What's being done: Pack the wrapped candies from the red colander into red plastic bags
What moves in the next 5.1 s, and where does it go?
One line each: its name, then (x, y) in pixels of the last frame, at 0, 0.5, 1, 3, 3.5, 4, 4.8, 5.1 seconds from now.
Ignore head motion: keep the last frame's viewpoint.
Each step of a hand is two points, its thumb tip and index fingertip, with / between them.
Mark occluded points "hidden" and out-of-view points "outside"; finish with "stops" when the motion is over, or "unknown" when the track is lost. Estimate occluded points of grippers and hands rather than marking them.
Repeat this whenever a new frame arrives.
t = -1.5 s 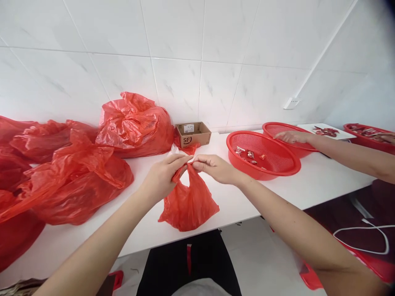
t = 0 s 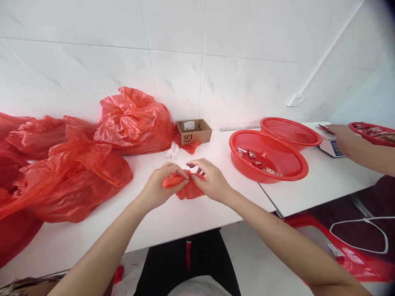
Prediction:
small red plastic bag: (187, 186) (177, 199) (175, 201) hidden hidden hidden hidden hidden
small red plastic bag: (68, 165) (68, 165) (68, 165) (68, 165) (71, 159) (106, 177) (153, 200) (181, 195)
left hand: (185, 181)/(186, 179) (181, 172)/(183, 171) (176, 176)/(180, 175) unknown
right hand: (195, 177)/(189, 169) (188, 174)/(186, 172) (184, 176)/(184, 172) (204, 207)/(204, 209) (204, 206)/(204, 208) (196, 193)/(196, 195) (210, 184)/(209, 189) (178, 204)/(181, 200)

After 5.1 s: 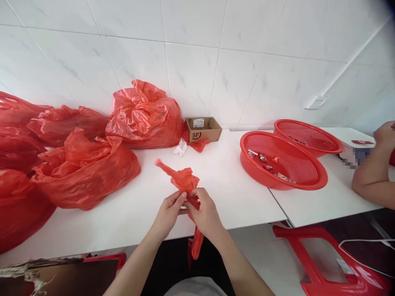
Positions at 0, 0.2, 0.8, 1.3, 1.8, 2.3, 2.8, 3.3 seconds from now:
small red plastic bag: (188, 193) (188, 203) (193, 191) (182, 199) (189, 124) (192, 189) (183, 213) (189, 231)
red plastic colander: (283, 160) (283, 160) (283, 160) (283, 160) (283, 160) (284, 158) (255, 172) (253, 172)
left hand: (186, 191)/(192, 195) (179, 194)/(183, 198) (158, 197)/(153, 186) (159, 184)/(164, 186) (156, 176)/(156, 164) (167, 195)/(171, 177) (164, 209)/(169, 191) (160, 214)/(164, 190)
right hand: (185, 203)/(188, 199) (195, 199)/(198, 202) (231, 175)/(234, 176) (211, 202)/(203, 204) (234, 184)/(227, 180) (259, 172)/(259, 157) (235, 160)/(234, 145) (237, 174)/(230, 163)

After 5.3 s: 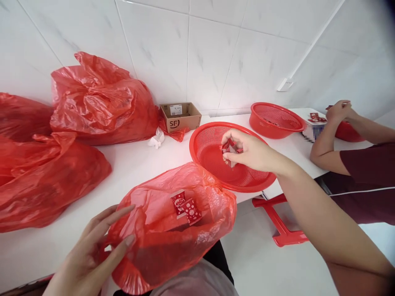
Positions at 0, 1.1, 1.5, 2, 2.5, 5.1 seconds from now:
small red plastic bag: hidden (164, 225) (166, 226) (166, 225) (165, 225) (146, 249)
red and tan wrapped candies: (230, 150) (160, 218) (160, 218) (160, 218) (160, 218) hidden
small wrapped candies: hidden (234, 155) (237, 149) (227, 160) (226, 165) hidden
right hand: (226, 159)/(219, 153) (233, 165)/(229, 157) (233, 156)/(232, 152) (231, 165)/(229, 158) (222, 167)/(221, 163) (133, 149)/(104, 134)

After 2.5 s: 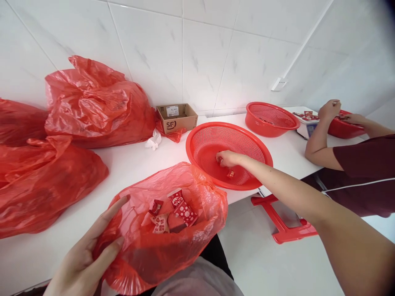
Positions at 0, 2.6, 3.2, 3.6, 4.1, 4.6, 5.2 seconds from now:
small red plastic bag: (164, 225) (141, 245) (134, 199) (158, 201) (156, 180) (162, 212) (149, 178)
right hand: (219, 166)/(218, 163) (127, 150)/(98, 135) (145, 177)/(149, 177) (153, 160)/(141, 148) (181, 137)/(184, 146) (133, 159)/(144, 165) (158, 178)/(159, 173)

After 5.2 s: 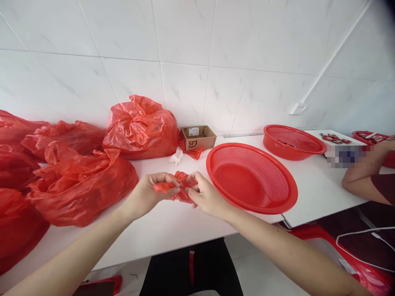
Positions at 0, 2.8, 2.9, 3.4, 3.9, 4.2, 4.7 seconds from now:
red plastic colander: (251, 178) (254, 179) (259, 183) (304, 198) (329, 194) (299, 148) (299, 148)
red plastic colander: (294, 142) (294, 142) (294, 142) (294, 142) (294, 142) (268, 141) (267, 138)
left hand: (181, 190)/(179, 188) (164, 213)/(163, 211) (176, 213)/(176, 215) (186, 199)/(186, 201) (180, 196)/(182, 198) (179, 200)/(183, 201) (177, 196)/(181, 198)
right hand: (186, 188)/(187, 184) (255, 209)/(252, 199) (269, 214)/(262, 208) (289, 217)/(284, 211) (279, 190)/(283, 180) (253, 150)/(258, 141) (255, 145)/(261, 139)

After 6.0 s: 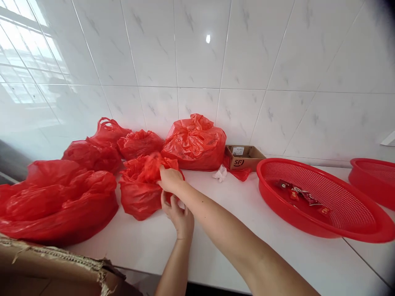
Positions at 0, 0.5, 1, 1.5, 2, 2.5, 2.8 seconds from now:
small red plastic bag: (154, 167) (175, 166) (213, 184) (263, 207) (260, 236) (257, 225) (241, 228)
large red bag stuffed with plastic bags: (147, 188) (168, 179) (171, 177) stops
right hand: (156, 179)/(157, 171) (186, 169)/(184, 167) unknown

